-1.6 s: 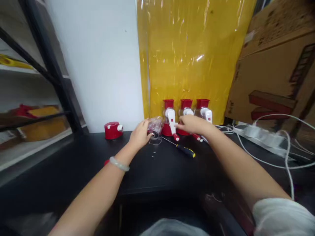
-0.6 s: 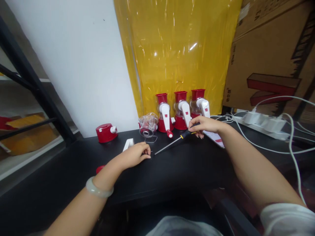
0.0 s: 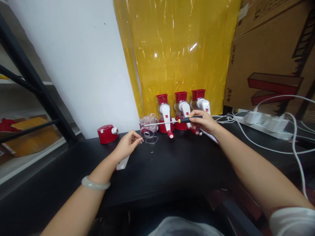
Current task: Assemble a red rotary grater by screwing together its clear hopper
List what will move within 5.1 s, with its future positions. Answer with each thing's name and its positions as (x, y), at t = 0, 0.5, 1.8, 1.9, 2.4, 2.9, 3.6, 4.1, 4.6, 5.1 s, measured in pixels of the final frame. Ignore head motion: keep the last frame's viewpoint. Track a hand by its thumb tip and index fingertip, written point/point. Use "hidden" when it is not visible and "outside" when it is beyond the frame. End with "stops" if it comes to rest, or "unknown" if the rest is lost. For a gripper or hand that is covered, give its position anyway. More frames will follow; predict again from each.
black and yellow screwdriver: (173, 122) (173, 128) (172, 126) (172, 126) (170, 125) (170, 125) (180, 108) (182, 107) (186, 111) (185, 115)
small metal screw: (143, 140) (144, 134) (143, 136) (143, 137) (141, 135) (141, 135) (150, 107) (152, 106) (157, 111) hidden
left hand: (143, 138)/(139, 139) (142, 137)/(142, 135) (141, 138)/(142, 134) (141, 138)/(141, 133) (140, 137)/(138, 129) (140, 137)/(138, 130) (153, 135)/(145, 119) (154, 133)/(143, 119) (148, 135)/(153, 125) (145, 136)/(154, 126)
right hand: (189, 120)/(191, 119) (184, 124)/(187, 123) (183, 124)/(183, 118) (183, 124)/(184, 119) (183, 124)/(184, 119) (182, 124)/(184, 118) (198, 108)/(203, 107) (199, 106)/(204, 106) (201, 105)/(207, 109) (198, 107)/(204, 109)

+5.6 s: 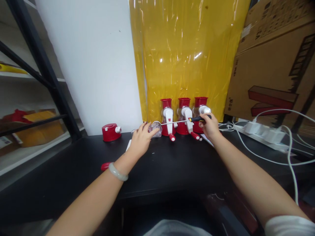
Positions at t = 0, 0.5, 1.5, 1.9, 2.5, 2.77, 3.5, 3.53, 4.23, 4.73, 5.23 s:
black and yellow screwdriver: (186, 121) (185, 122) (184, 122) (184, 122) (183, 124) stops
clear plastic hopper: (155, 130) (155, 132) (156, 136) (157, 141) (157, 143) (156, 142) (157, 143) (157, 143) (156, 143) (155, 142) (152, 141)
left hand: (147, 137)/(158, 129) (148, 138)/(160, 131) (150, 143)/(163, 133) (153, 146)/(162, 130) (154, 146)/(158, 128) (155, 145)/(158, 130) (157, 144)/(156, 128) (157, 144)/(156, 128) (158, 143)/(155, 129) (157, 143)/(154, 129) (155, 141)/(153, 127)
right hand: (199, 114)/(204, 116) (198, 115)/(202, 117) (197, 113)/(201, 116) (204, 110)/(202, 115) (200, 115)/(200, 117) (201, 113)/(198, 118) (202, 113)/(201, 120) (202, 113)/(201, 121) (200, 117)/(198, 118) (202, 116)/(198, 118) unknown

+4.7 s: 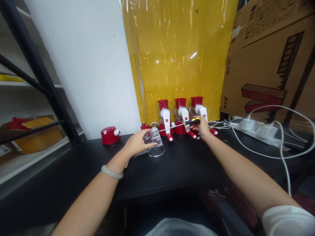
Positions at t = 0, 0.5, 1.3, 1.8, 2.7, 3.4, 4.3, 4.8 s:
left hand: (155, 144)/(152, 130) (153, 142)/(151, 129) (152, 140)/(146, 131) (150, 140)/(146, 129) (150, 141)/(146, 128) (151, 141)/(147, 129) (150, 142)/(140, 133) (150, 142)/(140, 133)

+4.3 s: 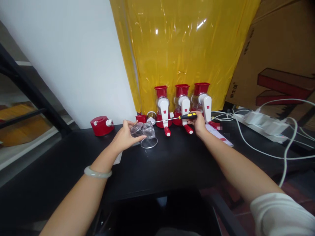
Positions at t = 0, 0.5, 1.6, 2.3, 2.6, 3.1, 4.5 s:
left hand: (144, 137)/(133, 127) (144, 138)/(133, 127) (145, 137)/(142, 130) stops

